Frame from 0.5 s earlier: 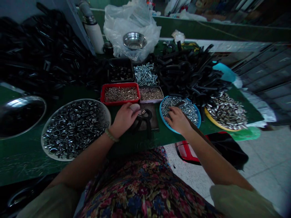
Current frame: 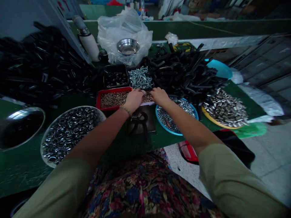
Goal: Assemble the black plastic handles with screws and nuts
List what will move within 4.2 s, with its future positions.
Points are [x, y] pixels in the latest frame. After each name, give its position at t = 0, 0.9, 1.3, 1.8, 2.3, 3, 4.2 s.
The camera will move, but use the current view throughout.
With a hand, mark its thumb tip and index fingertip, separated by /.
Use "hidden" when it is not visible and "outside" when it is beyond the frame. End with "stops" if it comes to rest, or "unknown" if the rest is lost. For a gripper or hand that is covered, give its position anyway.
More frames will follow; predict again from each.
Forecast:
left hand: [145, 100]/[145, 101] [138, 111]/[140, 111] [139, 120]/[140, 120] [139, 121]/[139, 121] [139, 122]/[139, 121] [140, 126]/[140, 124] [133, 130]/[135, 122]
right hand: [152, 98]/[152, 97] [149, 97]/[148, 97] [149, 96]/[149, 96] [150, 94]/[149, 94] [147, 111]/[146, 110] [144, 113]/[143, 113] [147, 119]/[146, 120]

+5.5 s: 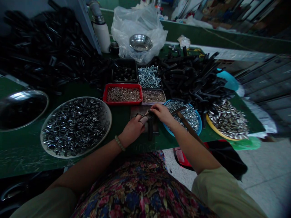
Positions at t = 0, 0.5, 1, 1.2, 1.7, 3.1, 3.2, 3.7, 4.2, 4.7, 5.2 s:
hammer with wooden handle: [190, 127] [190, 127] [187, 124] [182, 122] [171, 117] [181, 129] [181, 129] [178, 130] [173, 132] [166, 127] [182, 130]
left hand: [144, 126]/[147, 120] [144, 126]/[146, 121] [144, 126]/[147, 121] [144, 126]/[147, 120] [144, 126]/[147, 121] [152, 109]/[153, 108] [150, 114]/[151, 113] [150, 118]/[146, 118] [148, 123]/[148, 122] [139, 131]/[142, 125] [41, 99]/[43, 100]
right hand: [151, 110]/[151, 110] [150, 112]/[148, 112] [183, 120]/[186, 115] [175, 120]/[174, 113] [162, 115]/[159, 107] [175, 122]/[170, 118] [175, 122]/[170, 118] [172, 123]/[168, 118] [167, 125]/[163, 120] [161, 125]/[156, 117] unknown

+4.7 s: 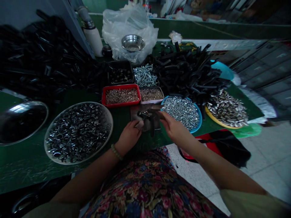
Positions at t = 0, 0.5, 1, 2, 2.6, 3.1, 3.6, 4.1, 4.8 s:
black plastic handle assembly: [148, 118] [147, 117] [144, 117] [149, 113] [87, 137] [14, 164] stops
hammer with wooden handle: [165, 122] [180, 124] [195, 126] stops
silver screw: hidden hidden hidden hidden hidden [142, 72] [163, 99] [152, 115] hidden
small black plastic fitting: hidden hidden hidden hidden hidden hidden [124, 69] [148, 113] hidden
left hand: [140, 129]/[143, 124] [38, 110]/[40, 110] unknown

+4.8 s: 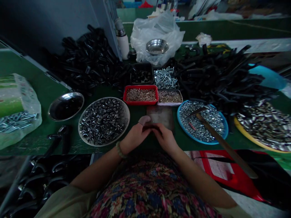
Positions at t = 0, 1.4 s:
left hand: [148, 128]/[151, 121] [195, 125]/[197, 127]
right hand: [153, 130]/[153, 125] [217, 137]/[217, 133]

